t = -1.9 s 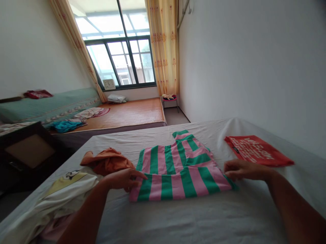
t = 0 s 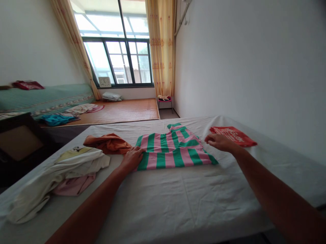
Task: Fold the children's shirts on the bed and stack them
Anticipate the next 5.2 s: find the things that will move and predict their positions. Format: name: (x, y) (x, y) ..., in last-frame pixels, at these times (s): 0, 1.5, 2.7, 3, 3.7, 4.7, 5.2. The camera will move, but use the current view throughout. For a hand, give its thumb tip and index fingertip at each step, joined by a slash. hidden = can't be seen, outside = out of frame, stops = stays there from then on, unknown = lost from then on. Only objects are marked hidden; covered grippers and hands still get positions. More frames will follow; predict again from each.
left hand: (143, 154)/(146, 152) (183, 143)/(184, 142) (155, 139)/(154, 136) (143, 135)/(144, 133) (141, 134)/(142, 135) (143, 148)/(149, 147) (184, 148)/(188, 143)
right hand: (209, 143)/(206, 143) (196, 139)/(196, 140) (189, 143)/(187, 144) (189, 144)/(187, 144) (178, 127)/(180, 127) (202, 149)/(195, 147) (202, 144)/(197, 147)

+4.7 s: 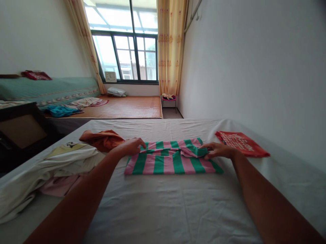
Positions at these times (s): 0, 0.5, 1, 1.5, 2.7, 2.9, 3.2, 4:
pink and green striped shirt: (172, 157) (174, 158) (174, 158) (174, 159) (171, 159) (171, 159) (172, 160) (204, 162)
left hand: (140, 149)/(147, 149) (186, 154)/(190, 148) (174, 141)/(175, 138) (149, 154)/(153, 151) (139, 151)/(138, 148) (140, 155)/(133, 151) (141, 156)/(136, 155) (204, 139)/(199, 139)
right hand: (206, 158)/(199, 154) (207, 152)/(200, 154) (200, 149)/(198, 144) (202, 156)/(195, 153) (195, 151)/(191, 145) (195, 151)/(191, 145) (189, 162)/(182, 160) (211, 135)/(206, 137)

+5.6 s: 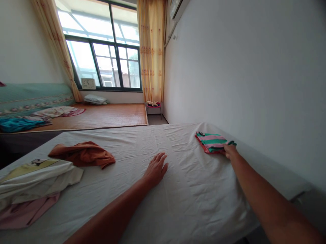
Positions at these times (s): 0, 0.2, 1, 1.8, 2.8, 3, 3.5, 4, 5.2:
orange cartoon T-shirt: (86, 154) (86, 154) (97, 153) (159, 153) (154, 145) (160, 145) (148, 154) stops
left hand: (167, 164)/(168, 157) (167, 167)/(168, 160) (117, 152)/(121, 149) (133, 167)/(136, 159) (114, 141)/(121, 141) (96, 120)/(108, 118) (126, 161)/(132, 155) (118, 177)/(124, 177) (108, 184)/(114, 181)

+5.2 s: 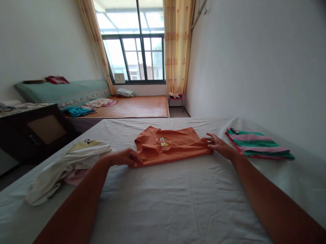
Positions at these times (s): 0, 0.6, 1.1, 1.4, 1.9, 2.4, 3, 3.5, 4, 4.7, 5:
orange cartoon T-shirt: (171, 145) (170, 145) (169, 145) (171, 145) (170, 149) (173, 148) (171, 149) (170, 147) (172, 149) (172, 146) (173, 152)
left hand: (137, 167)/(141, 165) (136, 163)/(140, 160) (136, 165)/(140, 162) (134, 165)/(139, 163) (132, 160)/(131, 164) (143, 149)/(144, 148) (141, 152)/(145, 152) (135, 156)/(142, 159) (142, 135)/(141, 135) (149, 130)/(150, 129) (145, 158)/(151, 157)
right hand: (207, 144)/(206, 134) (211, 147)/(209, 146) (206, 150)/(205, 147) (217, 150)/(212, 146) (207, 147)/(207, 148) (156, 153)/(157, 146) (162, 153)/(159, 156) (165, 155)/(162, 157) (190, 131)/(188, 128) (195, 127)/(196, 127) (202, 143)/(200, 140)

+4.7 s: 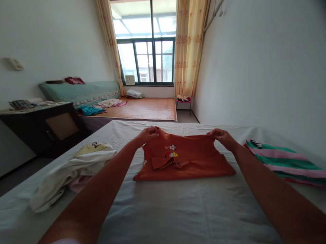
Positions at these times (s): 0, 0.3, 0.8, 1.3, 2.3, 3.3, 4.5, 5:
orange cartoon T-shirt: (183, 157) (186, 165) (186, 166) (182, 167) (186, 166) stops
left hand: (160, 136)/(160, 136) (154, 169)/(160, 168) (153, 172)/(157, 174) (148, 180)/(159, 178) (164, 163)/(169, 156) (171, 177)/(176, 164) stops
right hand: (210, 136)/(211, 136) (219, 156)/(216, 152) (221, 157)/(218, 157) (193, 164)/(188, 166) (186, 166)/(178, 158) (213, 151)/(207, 150) (210, 150)/(210, 151) (216, 141)/(219, 146)

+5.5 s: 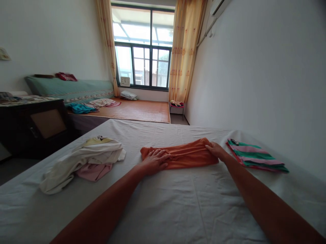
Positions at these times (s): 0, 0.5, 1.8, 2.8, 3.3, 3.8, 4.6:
orange cartoon T-shirt: (181, 156) (167, 158) (164, 155) (259, 150) (260, 151) (262, 154) (262, 154)
white and yellow long-sleeved shirt: (83, 157) (83, 157) (83, 157) (83, 157) (83, 157) (91, 152) (178, 149)
left hand: (168, 165)/(172, 156) (152, 143)/(154, 145) (162, 159)/(161, 150) (162, 156)/(164, 151) (161, 159)/(164, 156) (103, 154)/(107, 146) (178, 119)/(174, 120)
right hand: (204, 148)/(205, 151) (188, 141)/(188, 141) (170, 152)/(171, 152) (261, 147)/(259, 145) (246, 156)/(248, 157) (205, 159)/(202, 157) (185, 152)/(184, 140)

